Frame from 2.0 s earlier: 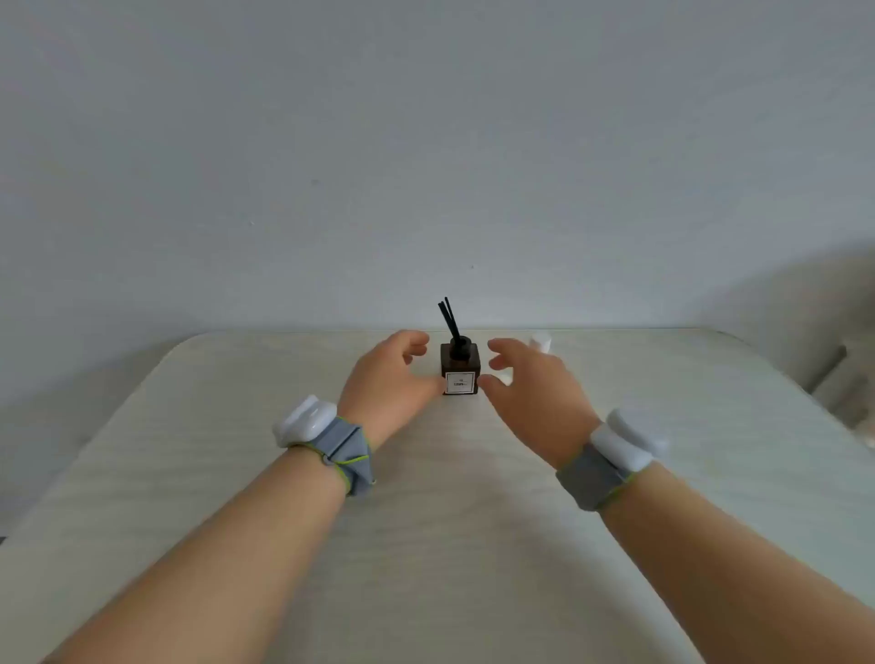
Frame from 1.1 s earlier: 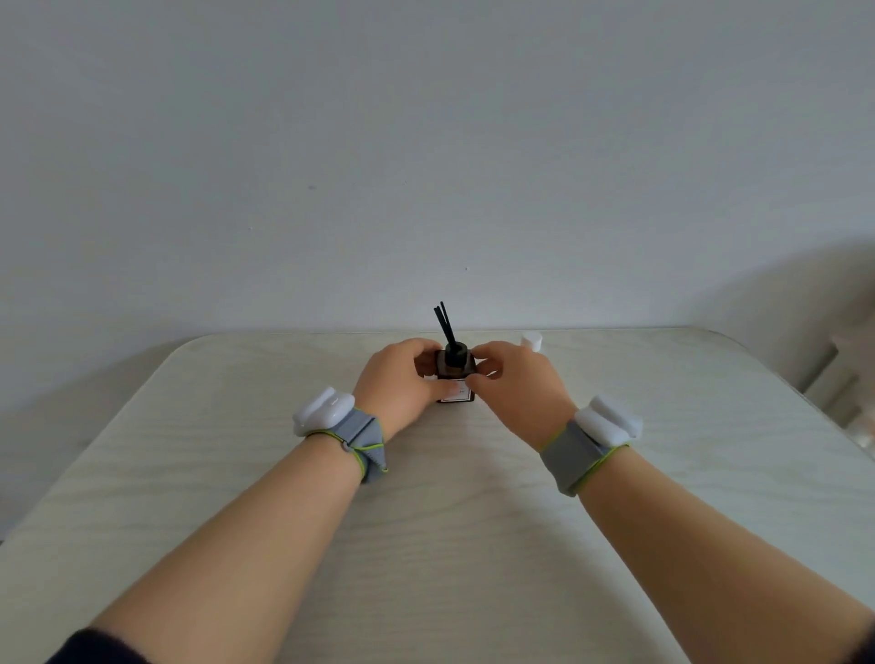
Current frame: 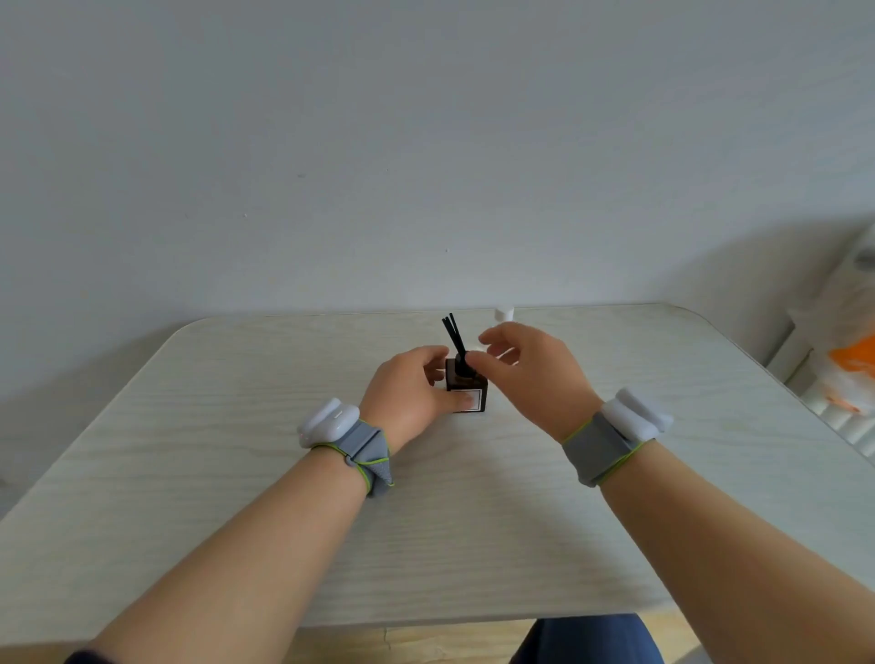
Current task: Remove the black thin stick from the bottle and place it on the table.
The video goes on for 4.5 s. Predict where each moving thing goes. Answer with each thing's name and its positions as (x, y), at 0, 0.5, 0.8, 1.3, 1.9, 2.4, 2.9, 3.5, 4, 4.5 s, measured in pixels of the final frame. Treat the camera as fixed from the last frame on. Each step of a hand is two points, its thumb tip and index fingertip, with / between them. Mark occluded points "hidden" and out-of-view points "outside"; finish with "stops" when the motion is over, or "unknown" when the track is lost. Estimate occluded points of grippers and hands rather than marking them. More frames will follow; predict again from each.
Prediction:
pair of thin black sticks: hidden (459, 335) (475, 317) (527, 359) (522, 407) (509, 422) stops
pair of thin black sticks: hidden (454, 337) (454, 337) (454, 337) (454, 337) (454, 337) (456, 337) (514, 314) (538, 404) (533, 426)
left hand: (474, 398)/(450, 348) (471, 395)/(462, 358) (472, 396)/(462, 358) (471, 396)/(465, 361) (474, 399)/(466, 362) (473, 400)/(467, 366) (471, 400)/(467, 369) (471, 399)/(465, 364) (474, 401)/(468, 369) (472, 400)/(464, 363)
right hand: (469, 350)/(477, 337) (471, 346)/(463, 347) (481, 320)/(477, 320) (526, 340)/(525, 349) (520, 385)/(528, 393) (472, 348)/(462, 342) (462, 345)/(458, 344) (516, 295)/(512, 295) (535, 382)/(529, 380) (513, 331)/(522, 349)

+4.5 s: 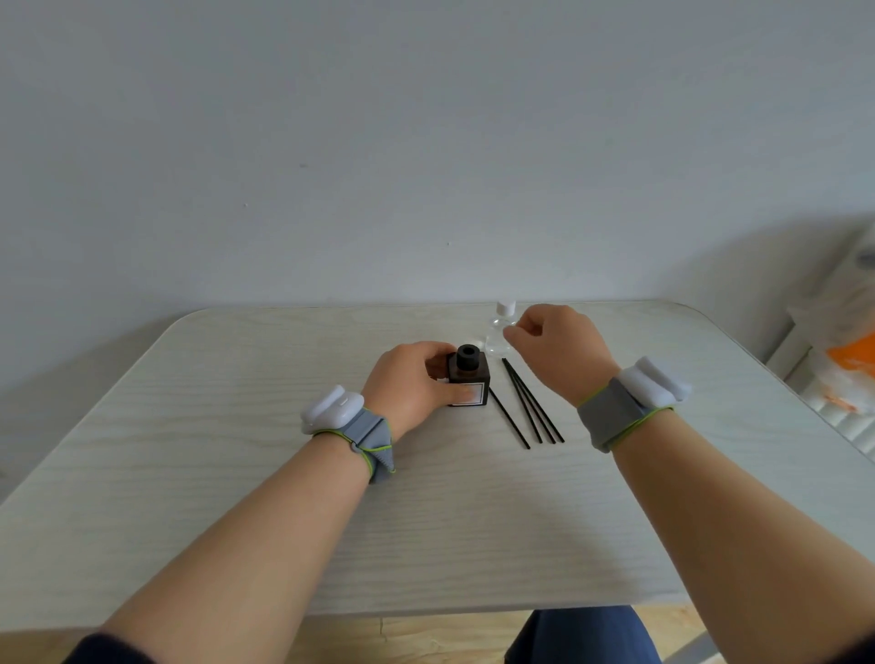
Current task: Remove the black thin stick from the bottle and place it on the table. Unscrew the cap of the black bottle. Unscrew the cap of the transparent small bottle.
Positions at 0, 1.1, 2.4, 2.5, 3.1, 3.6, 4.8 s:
black bottle cap: (469, 356) (467, 353) (466, 355) (466, 352) (467, 353) (528, 333) (534, 369)
left hand: (472, 394)/(465, 357) (468, 394)/(464, 378) (470, 394)/(467, 358) (469, 393)/(465, 366) (470, 394)/(467, 361) (475, 396)/(466, 365) (476, 395)/(450, 334)
right hand: (514, 325)/(523, 343) (453, 346)/(465, 344) (464, 352)/(446, 337) (451, 346)/(458, 326) (467, 350)/(452, 338) (529, 328)/(529, 321) (504, 305)/(517, 288)

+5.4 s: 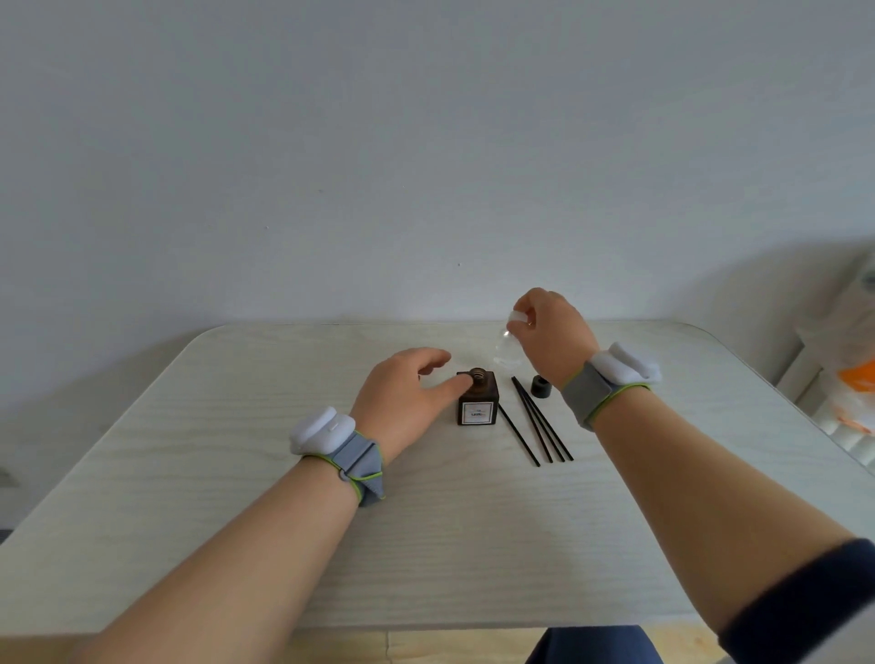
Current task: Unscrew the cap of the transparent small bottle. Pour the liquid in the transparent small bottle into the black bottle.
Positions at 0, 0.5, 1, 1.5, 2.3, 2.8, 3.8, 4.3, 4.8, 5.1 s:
small transparent bottle: (510, 346) (487, 325) (487, 343) (492, 354) (481, 350) (482, 351) (464, 344) (446, 347) (436, 350) (425, 353)
small white bottle cap: (518, 318) (505, 287) (496, 314) (504, 327) (500, 324) (505, 328) (535, 331) (552, 397) hidden hidden
left hand: (469, 378)/(453, 352) (508, 339)/(475, 300) (511, 354)/(478, 324) (518, 364)/(489, 344) (504, 360)/(475, 333) (503, 363)/(479, 334) (484, 351)/(461, 324) (468, 350)/(443, 320) (454, 354)/(434, 328) (441, 359)/(423, 328)
right hand: (516, 317)/(517, 313) (497, 281)/(500, 278) (484, 291)/(509, 315) (499, 310)/(502, 323) (501, 316)/(482, 304) (498, 328)/(483, 305) (533, 319)/(536, 320) (558, 388)/(556, 383) (525, 378)/(528, 358) (479, 401)/(489, 353)

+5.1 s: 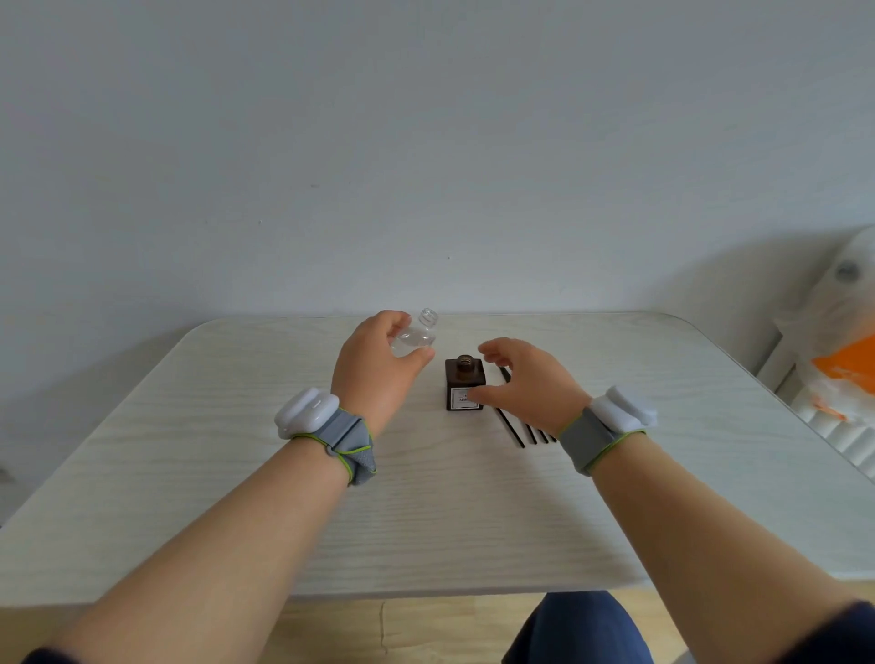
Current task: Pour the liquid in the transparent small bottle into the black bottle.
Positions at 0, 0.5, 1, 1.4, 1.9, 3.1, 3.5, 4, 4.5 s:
small transparent bottle: (414, 340) (415, 343) (426, 355) (431, 357) (433, 356) (437, 351) stops
left hand: (430, 345)/(412, 316) (425, 357)/(413, 320) (434, 365)/(426, 324) (439, 368)/(431, 326) (438, 371)/(433, 330) (434, 363)/(437, 325) stops
right hand: (467, 386)/(477, 340) (462, 386)/(464, 354) stops

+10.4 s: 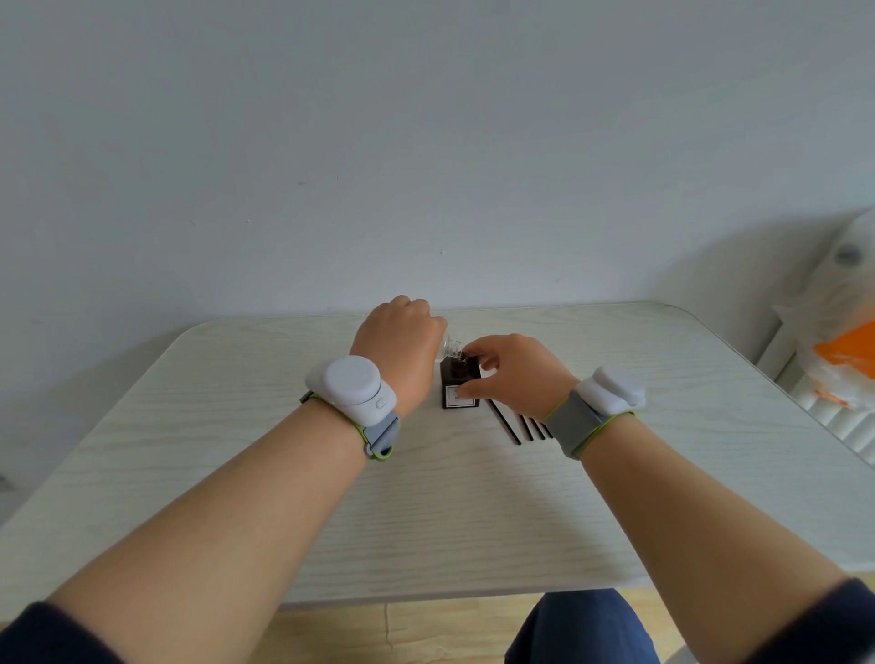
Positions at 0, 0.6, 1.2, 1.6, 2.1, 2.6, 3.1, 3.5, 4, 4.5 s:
left hand: (418, 342)/(432, 332) (418, 337)/(434, 332) (421, 335)/(440, 331) (419, 333)/(441, 333) (421, 334)/(441, 335) (411, 335)/(435, 344) (424, 325)/(441, 344) (433, 320)/(447, 346) stops

